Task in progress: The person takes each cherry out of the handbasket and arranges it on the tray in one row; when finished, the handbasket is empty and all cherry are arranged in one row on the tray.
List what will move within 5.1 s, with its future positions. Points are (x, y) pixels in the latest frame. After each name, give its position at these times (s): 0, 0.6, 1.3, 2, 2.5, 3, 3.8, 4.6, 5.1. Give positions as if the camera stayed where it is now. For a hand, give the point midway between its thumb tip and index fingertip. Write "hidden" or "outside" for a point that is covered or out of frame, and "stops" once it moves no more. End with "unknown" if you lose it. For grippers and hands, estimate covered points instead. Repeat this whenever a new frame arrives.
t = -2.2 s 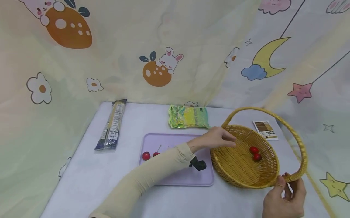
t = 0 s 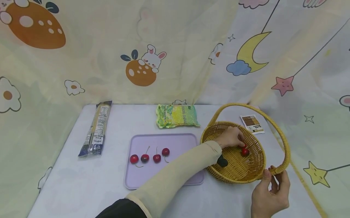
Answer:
red cherry: (243, 145) (244, 146) (240, 140) (214, 137) (187, 138) (178, 144) (177, 152) stops
left hand: (248, 144) (247, 148) (244, 141) (218, 138) (190, 138) (181, 145) (181, 153) stops

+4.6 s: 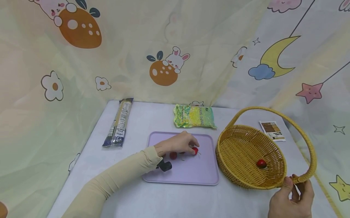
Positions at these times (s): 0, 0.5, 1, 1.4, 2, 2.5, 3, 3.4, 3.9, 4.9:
left hand: (199, 151) (198, 152) (200, 152) (199, 152) (210, 147) (244, 151) (262, 153) (274, 153) (272, 155) (271, 165)

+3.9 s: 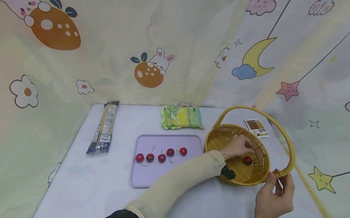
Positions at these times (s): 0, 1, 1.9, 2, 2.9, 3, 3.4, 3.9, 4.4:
red cherry: (248, 160) hidden (252, 165) (251, 165) (239, 154) (233, 151) (214, 146) (199, 149) (197, 154)
left hand: (257, 151) (257, 161) (255, 168) (255, 168) (243, 157) (237, 154) (217, 148) (202, 152) (201, 156)

